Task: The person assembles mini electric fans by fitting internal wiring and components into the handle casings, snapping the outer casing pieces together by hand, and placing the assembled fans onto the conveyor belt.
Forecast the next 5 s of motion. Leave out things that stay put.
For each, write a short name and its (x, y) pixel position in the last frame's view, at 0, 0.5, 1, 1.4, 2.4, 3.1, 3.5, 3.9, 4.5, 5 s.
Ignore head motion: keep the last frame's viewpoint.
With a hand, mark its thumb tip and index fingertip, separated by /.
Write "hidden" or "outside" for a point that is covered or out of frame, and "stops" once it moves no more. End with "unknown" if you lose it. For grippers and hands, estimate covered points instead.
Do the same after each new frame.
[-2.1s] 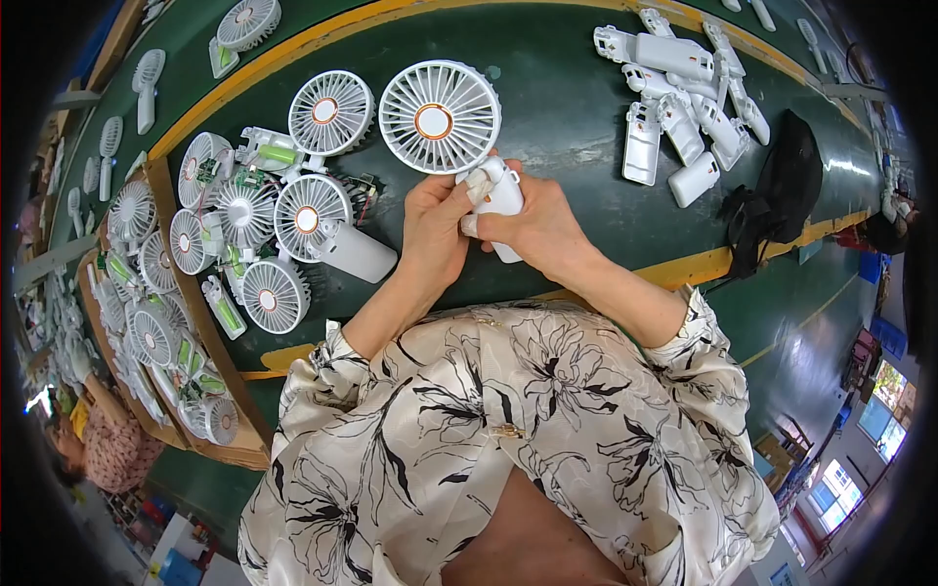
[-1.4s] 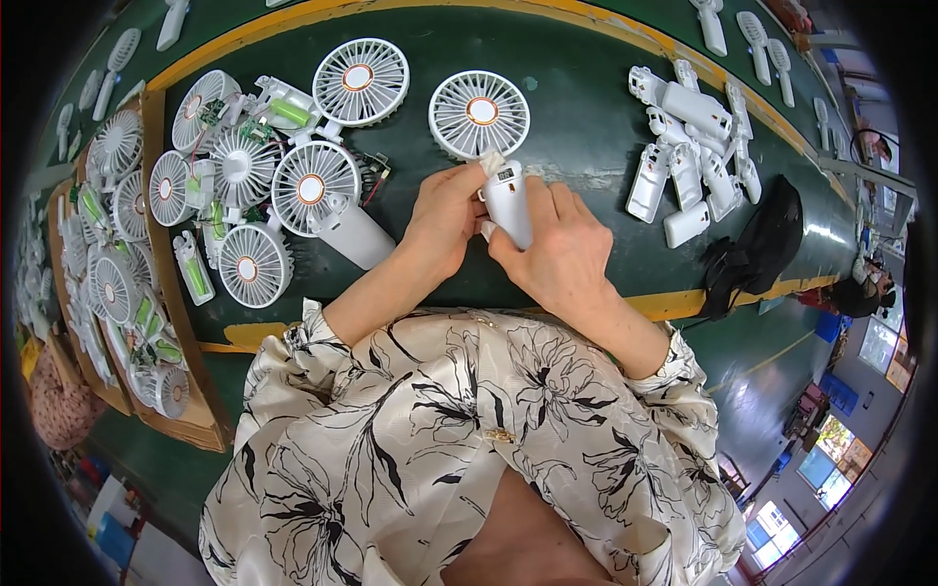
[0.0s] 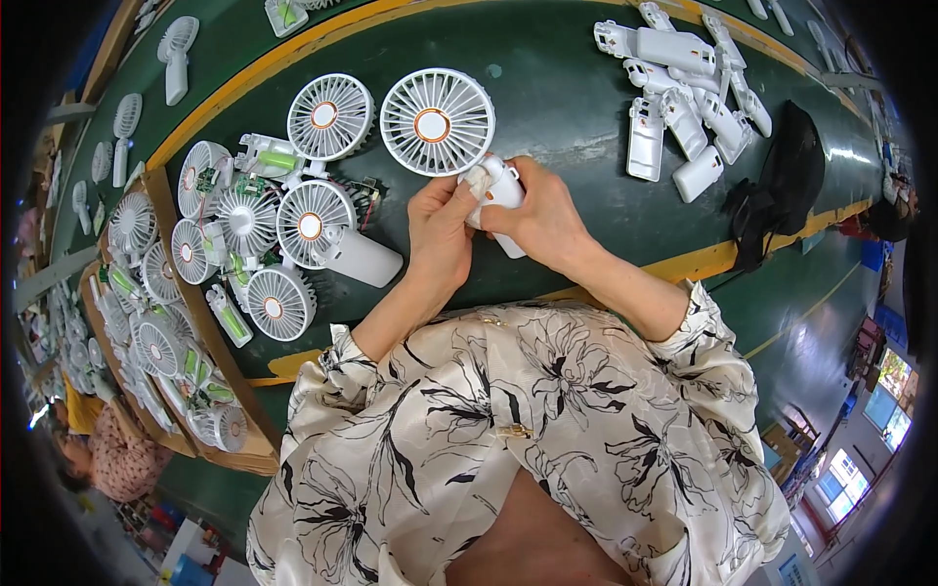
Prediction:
white mini fan with orange ring: (451, 152) (451, 143) (450, 137) (520, 187) (489, 173) (474, 147) (438, 157) (464, 158) stops
white handle cover with display window: (503, 199) (498, 190) (498, 202) (513, 268) (508, 244) (529, 190) (562, 129) (574, 156) stops
left hand: (475, 175)/(486, 161) (483, 174)/(488, 152) (479, 179)/(481, 150) (520, 264)/(535, 210) (512, 252)/(506, 184) (498, 204)/(495, 164) (465, 204)/(472, 173) (467, 207)/(478, 177) (471, 196)/(481, 180) (470, 192)/(478, 178)
right hand: (478, 217)/(497, 184) (482, 209)/(492, 169) (508, 188)/(514, 127) (503, 105)/(501, 99) (515, 185)/(532, 146) (505, 178)/(539, 174) (518, 179)/(522, 138) (507, 198)/(500, 187) (502, 192)/(495, 181) (509, 189)/(495, 176)

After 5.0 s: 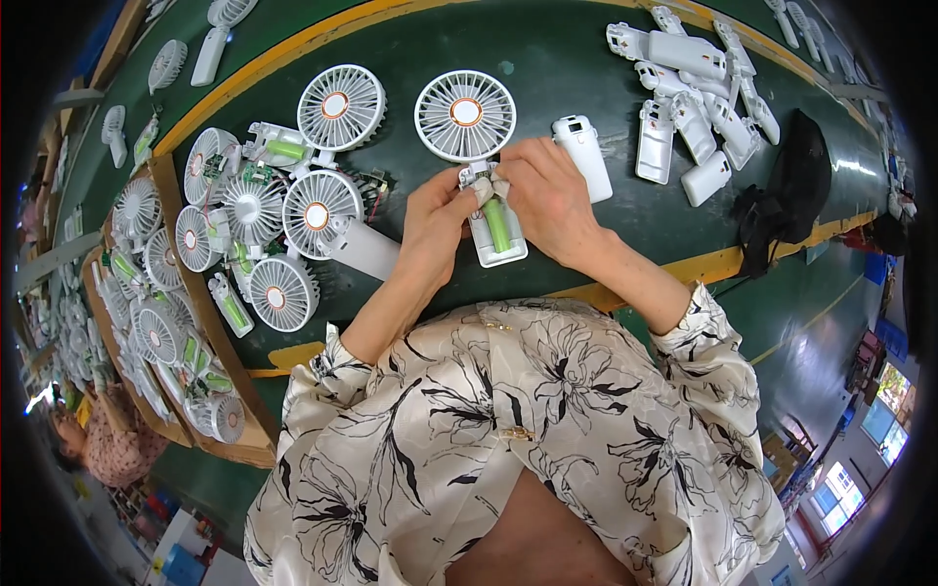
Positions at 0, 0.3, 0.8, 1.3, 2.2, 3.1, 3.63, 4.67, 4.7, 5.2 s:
white mini fan with orange ring: (473, 149) (473, 149) (475, 154) (490, 155) (492, 151) (486, 146) (487, 146) (477, 141) (475, 142) (462, 161)
white handle cover with display window: (585, 157) (585, 157) (573, 155) (578, 154) (520, 208) (523, 208) (522, 210) (513, 194) (510, 195) (494, 222)
left hand: (479, 187)/(488, 174) (483, 191)/(489, 170) (478, 183)/(494, 174) (495, 180)/(514, 177) (468, 151)/(512, 160) (497, 164)/(512, 165) (501, 169)/(517, 164) (489, 161)/(498, 157) (486, 162)/(495, 160) (478, 184)/(488, 180)
right hand: (519, 186)/(506, 172) (519, 188)/(505, 175) (565, 190)/(587, 145) (590, 195)/(603, 149) (532, 243)/(544, 195) (530, 238)/(554, 195) (506, 217)/(501, 212) (509, 234)/(536, 175) (507, 237)/(534, 176) outside

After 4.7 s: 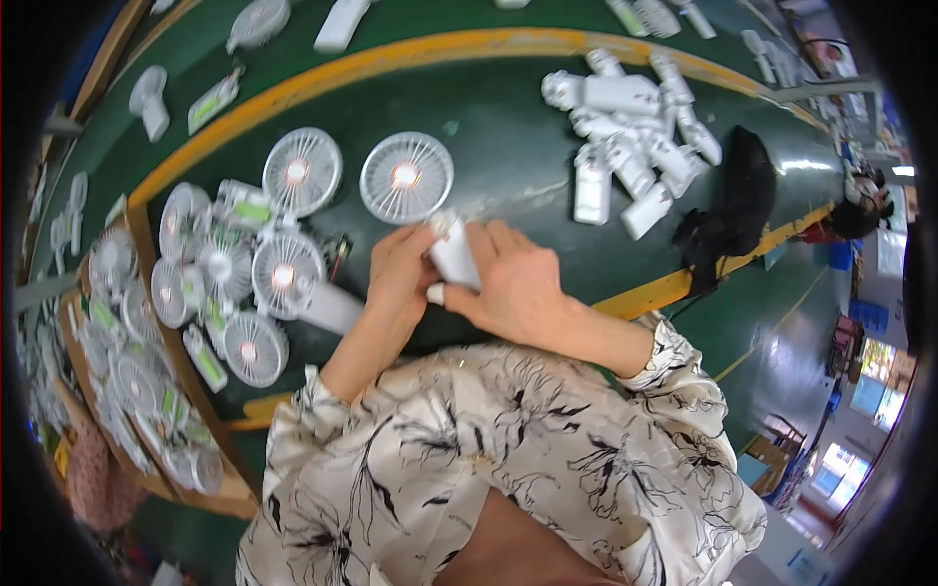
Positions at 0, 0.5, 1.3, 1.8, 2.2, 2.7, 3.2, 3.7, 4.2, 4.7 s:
white mini fan with orange ring: (421, 207) (410, 224) (438, 202) (468, 241) (467, 291) (454, 218) (476, 203) (454, 202) (429, 202) (424, 212)
white handle cover with display window: (454, 253) (441, 280) (463, 260) (485, 267) (469, 296) (473, 279) (490, 265) (477, 280) (463, 296) (456, 262)
white fan with exposed green battery: (646, 16) (642, 13) outside (112, 320) (159, 302) stops
white fan with exposed green battery: (239, 59) (239, 59) (239, 59) (239, 59) (239, 59) (322, 13) (253, 14) (79, 363) (69, 357) hidden
left hand: (432, 224)/(440, 220) (425, 245)/(434, 240) (451, 222)/(458, 221) (473, 222)/(475, 228) (436, 210)/(451, 197) (461, 239)/(473, 242) (481, 229)/(489, 228) (404, 288)/(414, 287) (416, 264)/(431, 259) (440, 225)/(450, 228)
right hand: (453, 292)/(474, 235) (648, 24)/(674, 26) outside (140, 330)/(108, 249) (163, 260)/(137, 204) (340, 58)/(302, 47) outside (89, 326)/(81, 332) (197, 346)/(155, 332) (459, 285)/(468, 237)

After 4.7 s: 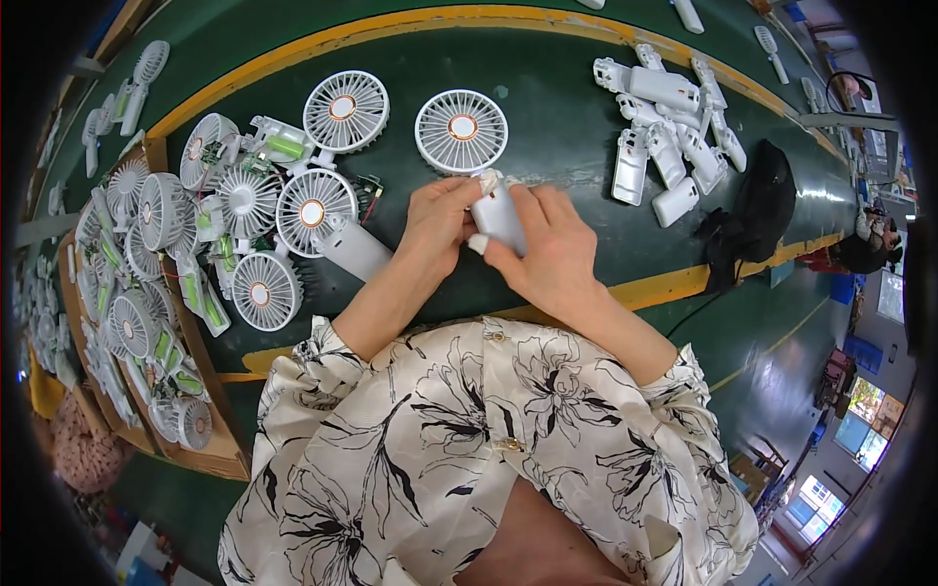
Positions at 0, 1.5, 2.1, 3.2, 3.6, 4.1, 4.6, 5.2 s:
white mini fan with orange ring: (472, 161) (468, 158) (464, 153) (478, 150) (474, 150) (452, 152) (484, 188) (530, 226)
white handle cover with display window: (498, 217) (492, 211) (493, 218) (502, 213) (500, 208) (481, 210) (480, 243) (510, 278)
left hand: (485, 178)/(493, 183) (460, 158)/(487, 169) (477, 172)/(489, 172) (499, 195)/(504, 167) (495, 192)/(501, 164) (476, 195)/(482, 167) (485, 232)/(496, 206) (522, 284)/(534, 256)
right hand: (499, 240)/(517, 191) (492, 232)/(511, 182) (497, 228)/(503, 224) (494, 221)/(487, 207) (491, 215)/(484, 206) (475, 218)/(470, 205) (527, 98)/(536, 61) (538, 134)/(525, 156)

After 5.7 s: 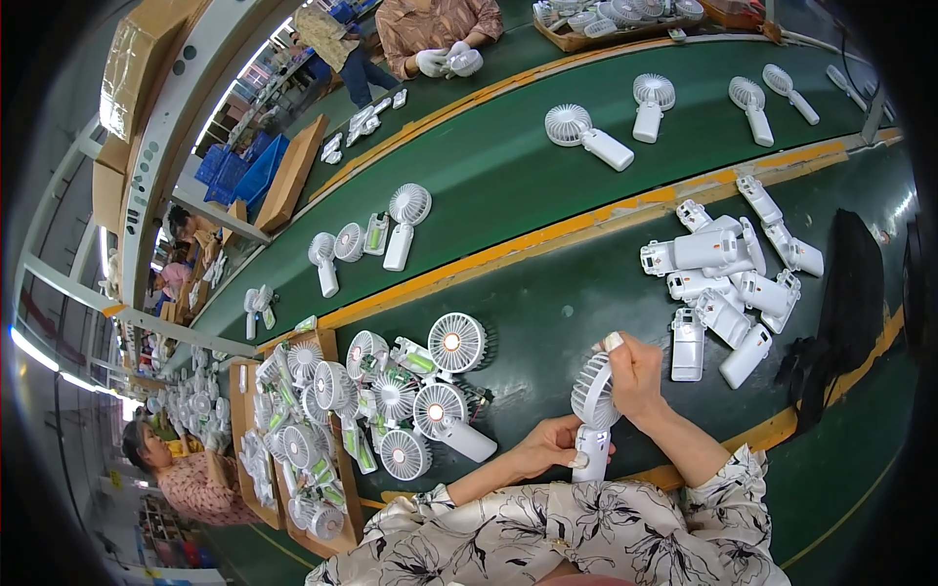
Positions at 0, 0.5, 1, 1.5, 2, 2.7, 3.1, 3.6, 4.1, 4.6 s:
white mini fan with orange ring: (594, 413) (558, 369) (551, 359) (533, 376) (539, 380) (540, 376) (548, 373) (544, 378) (554, 374) (556, 373)
white handle cover with display window: (591, 454) (579, 413) (584, 398) (653, 327) (644, 334) stops
white handle cover with orange button: hidden hidden hidden hidden hidden hidden hidden hidden (681, 276) (640, 338)
left hand: (587, 461)/(607, 428) (573, 420)/(569, 376) (569, 405)/(572, 372) (541, 407)/(557, 388) (547, 406)/(555, 393) (545, 401)/(555, 390) (550, 399)/(563, 389) (550, 398)/(565, 391) (558, 395)/(572, 387) (561, 395)/(574, 389)
right hand: (614, 344)/(610, 356) (558, 407)/(574, 396) (563, 390)/(588, 385) (589, 376)/(590, 340) (569, 406)/(565, 398) (580, 396)/(577, 379) (692, 243)/(712, 227) (691, 304)/(672, 275) (668, 299)/(697, 280) (628, 374)/(657, 325)

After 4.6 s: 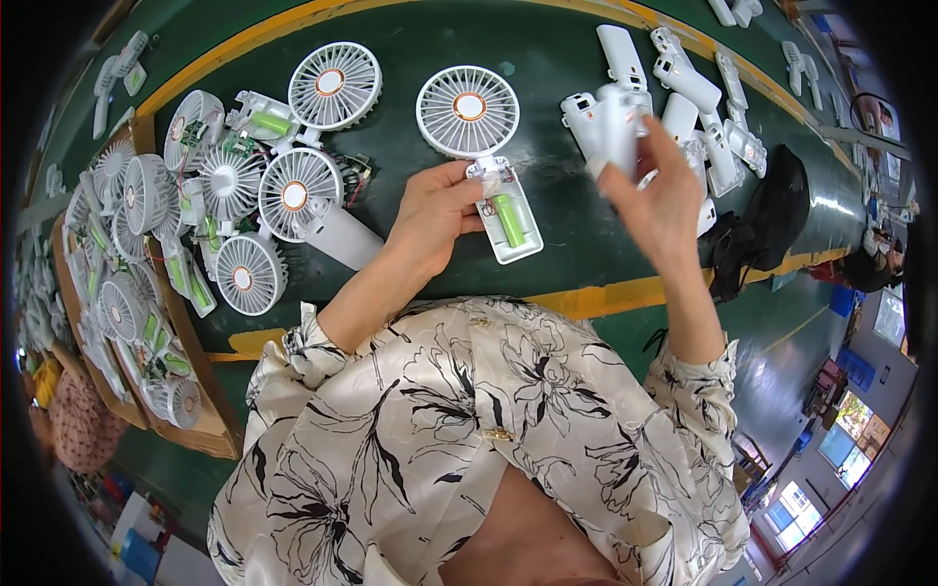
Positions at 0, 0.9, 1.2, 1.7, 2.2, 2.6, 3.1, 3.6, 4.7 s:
white mini fan with orange ring: (479, 146) (478, 141) (477, 139) (471, 137) (469, 136) (459, 131) (454, 133) (467, 135) (453, 136)
white handle cover with orange button: (619, 132) (503, 198) (502, 197) (503, 201) (499, 204) (495, 192) (489, 191) (497, 203) (488, 190)
left hand: (487, 177)/(499, 172) (461, 143)/(497, 155) (477, 149)/(500, 159) (484, 159)/(494, 159) (479, 161)/(491, 159) (476, 153)/(487, 151) (470, 151)/(483, 151) (478, 164)/(493, 154) (470, 152)/(479, 153)
right hand: (598, 168)/(637, 126) (503, 228)/(529, 188) (502, 224)/(527, 186) (509, 222)/(536, 190) (484, 201)/(479, 197) (488, 235)/(521, 176) (489, 232)/(520, 189) (483, 215)/(484, 202) (485, 220)/(513, 164)

